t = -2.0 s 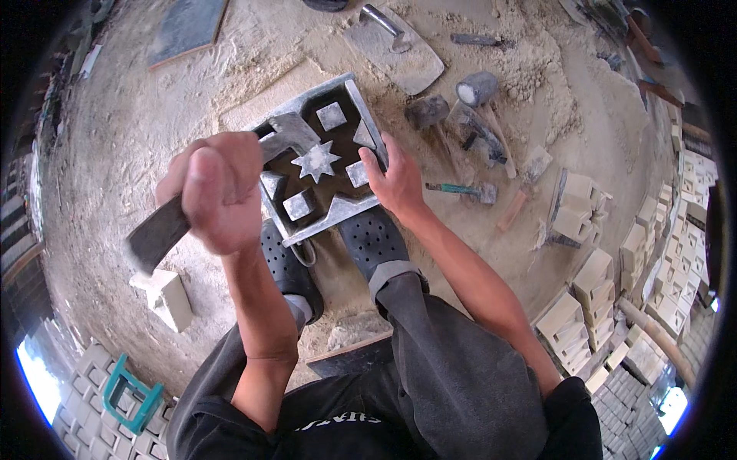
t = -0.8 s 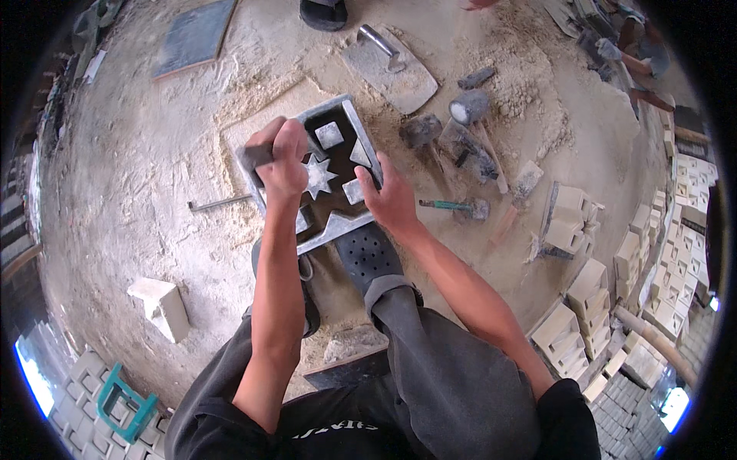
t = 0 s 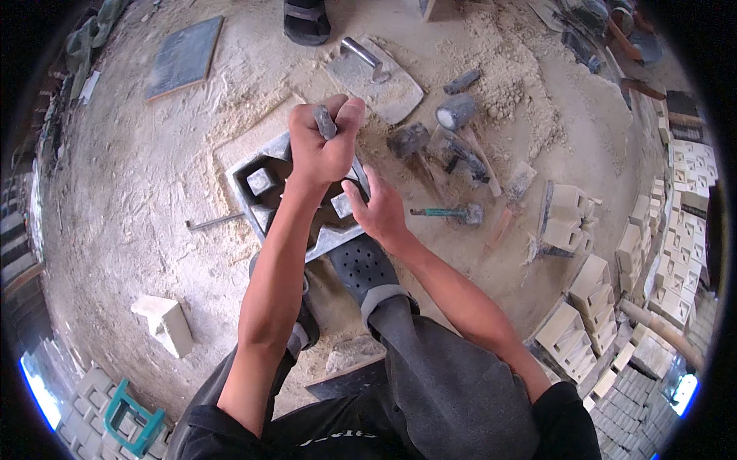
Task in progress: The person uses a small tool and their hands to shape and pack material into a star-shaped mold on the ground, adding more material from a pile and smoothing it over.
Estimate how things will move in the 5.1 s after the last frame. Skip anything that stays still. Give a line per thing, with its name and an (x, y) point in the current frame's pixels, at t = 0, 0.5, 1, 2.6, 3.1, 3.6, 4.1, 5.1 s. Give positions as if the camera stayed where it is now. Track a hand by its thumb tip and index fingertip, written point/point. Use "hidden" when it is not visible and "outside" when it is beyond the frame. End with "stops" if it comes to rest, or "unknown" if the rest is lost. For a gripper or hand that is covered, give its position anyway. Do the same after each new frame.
flat-headed metal tamping tool: (324, 132) (274, 150) (322, 177) (335, 197) (338, 189) (343, 191) (365, 186) (364, 185)
left hand: (353, 102)/(336, 134) (275, 118)/(287, 152) (342, 150)/(324, 173) (314, 280)/(286, 236) (314, 286)/(287, 242) (320, 286)/(291, 241) stops
right hand: (346, 186)/(365, 166) (347, 185)/(367, 168) (346, 185)/(362, 166) (281, 173)/(329, 202) (299, 177)/(335, 192) (332, 165)/(361, 189) (399, 104)/(406, 180) (361, 141)/(364, 182)

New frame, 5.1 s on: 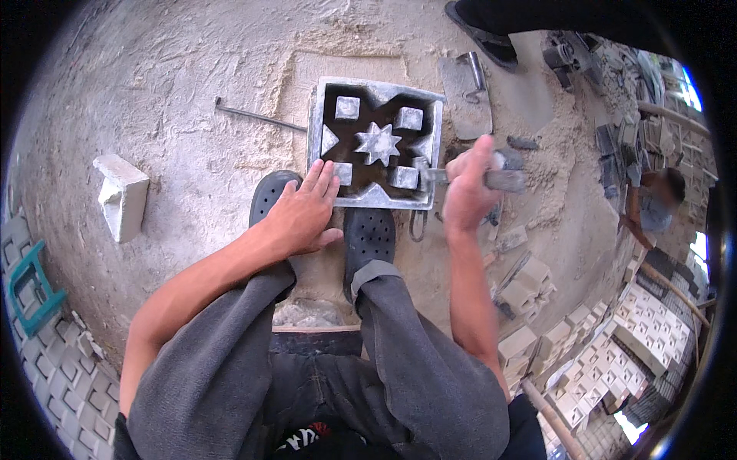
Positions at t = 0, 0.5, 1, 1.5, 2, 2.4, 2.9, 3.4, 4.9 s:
flat-headed metal tamping tool: (463, 177) (478, 202) (497, 221) (443, 211) (445, 209) (452, 208) (458, 218) (467, 232) (391, 200)
right hand: (487, 147)/(463, 175) (518, 175)/(488, 192) (580, 241)/(536, 232) (469, 198)/(460, 225) (463, 188)/(458, 219) (461, 182)/(465, 215) (474, 198)/(477, 231) (502, 242)/(491, 260) (372, 178)/(382, 200)

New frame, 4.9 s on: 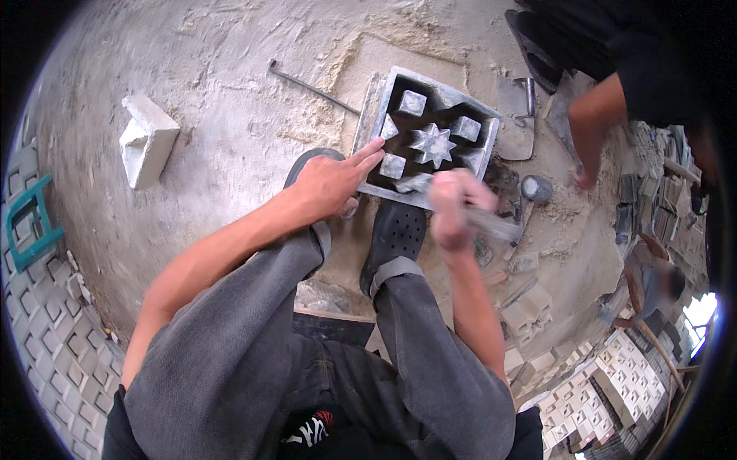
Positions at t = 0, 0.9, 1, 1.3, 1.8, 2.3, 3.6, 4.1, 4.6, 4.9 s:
flat-headed metal tamping tool: (451, 205) (414, 218) (417, 215) (412, 227) (419, 219) (493, 195) (483, 213) (472, 214) (457, 178) (481, 176)
left hand: (349, 207)/(377, 153) (351, 203)/(376, 133) (355, 201)/(381, 131) (352, 201)/(377, 132) (346, 202)/(387, 153) stops
right hand: (439, 180)/(441, 202) (420, 207)/(424, 227) (397, 209)/(416, 230) (386, 216)/(409, 232) (397, 214)/(418, 229) (526, 179)/(512, 211) (476, 181)/(465, 208) (475, 187)/(457, 208) (456, 143)/(446, 173) (477, 135)/(465, 168)

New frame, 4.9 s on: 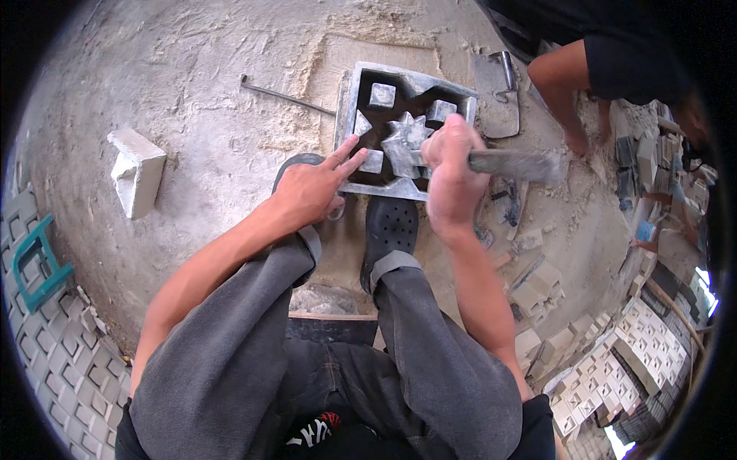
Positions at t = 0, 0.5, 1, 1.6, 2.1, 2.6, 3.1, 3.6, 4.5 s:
flat-headed metal tamping tool: (458, 159) (436, 182) (466, 191) (438, 170) (468, 180) (434, 135) (422, 131) (428, 135) (420, 115)
left hand: (335, 204)/(362, 151) (337, 203)/(365, 150) (335, 205)/(363, 150) (339, 202)/(347, 166) (336, 186)/(329, 159) (342, 192)/(340, 145) (345, 191)/(343, 143) (346, 193)/(345, 147) (337, 193)/(336, 146)
right hand: (448, 117)/(441, 153) (423, 144)/(412, 166) (500, 180)/(481, 206) (430, 142)/(429, 170) (508, 142)/(504, 188) (447, 92)/(439, 134) (416, 98)/(413, 131) (415, 102)/(415, 130) (428, 70)/(443, 123)

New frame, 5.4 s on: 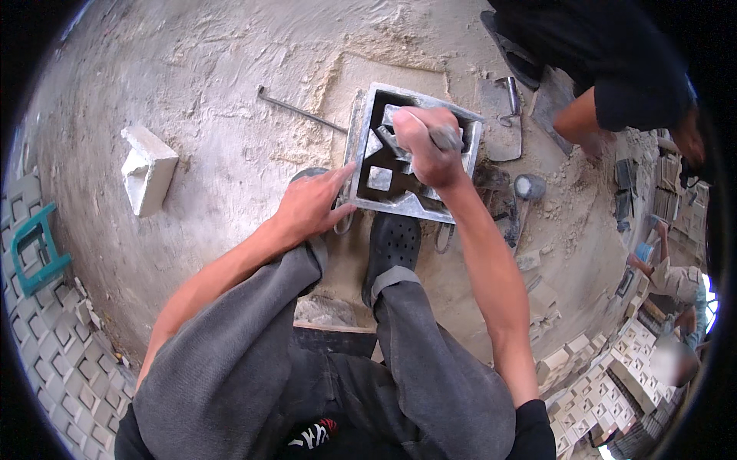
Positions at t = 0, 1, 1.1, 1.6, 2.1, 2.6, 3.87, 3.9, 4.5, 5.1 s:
flat-headed metal tamping tool: (415, 138) (456, 124) (448, 122) (467, 116) (494, 116) (449, 116) (491, 198) (485, 200) (510, 218) (476, 239)
left hand: (350, 206)/(351, 162) (342, 210)/(342, 164) (345, 209)/(345, 164) (344, 210)/(344, 162) (346, 210)/(346, 162) (345, 210)/(344, 163) (342, 213)/(344, 164) (343, 213)/(345, 164) (337, 215)/(340, 163) (343, 214)/(341, 157)
right hand: (394, 113)/(408, 135) (477, 91)/(461, 126) (458, 83)/(448, 119) (491, 80)/(475, 117) (527, 81)/(517, 126) (436, 90)/(436, 116) (497, 166)/(487, 197) (495, 170)/(485, 200) (531, 192)/(511, 222) (503, 278)/(496, 272)

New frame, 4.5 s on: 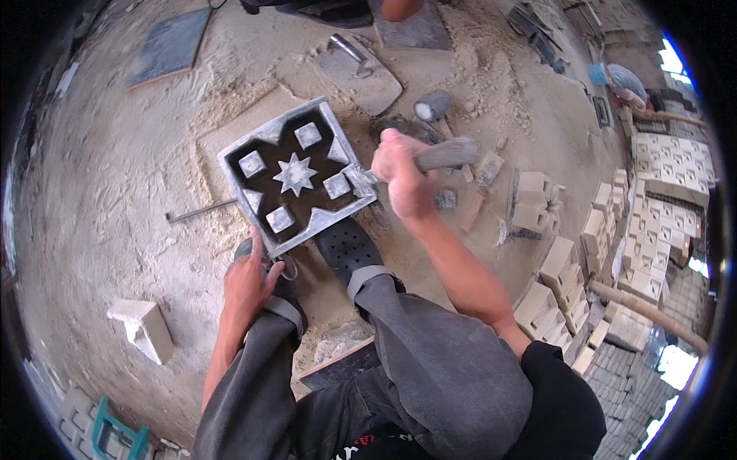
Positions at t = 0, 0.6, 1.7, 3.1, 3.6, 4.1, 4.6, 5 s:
flat-headed metal tamping tool: (403, 166) (426, 189) (380, 219) (407, 211) stops
small wooden-handled trowel: (483, 190) (483, 190) (483, 190) (483, 190) (483, 190) (485, 179) (476, 131) (498, 145)
left hand: (280, 267)/(251, 227) (284, 262)/(250, 221) (258, 385)/(249, 381) (265, 268)/(272, 213) (319, 261)/(326, 195) (318, 240)/(316, 191) (309, 240)/(307, 191) (314, 238)/(310, 192)
right hand: (393, 130)/(399, 172) (475, 203)/(465, 204) (376, 266)/(377, 255) (541, 218)/(542, 213) (478, 219)/(484, 215) (465, 195)/(473, 200) (465, 135)/(458, 148) (489, 147)/(477, 163)

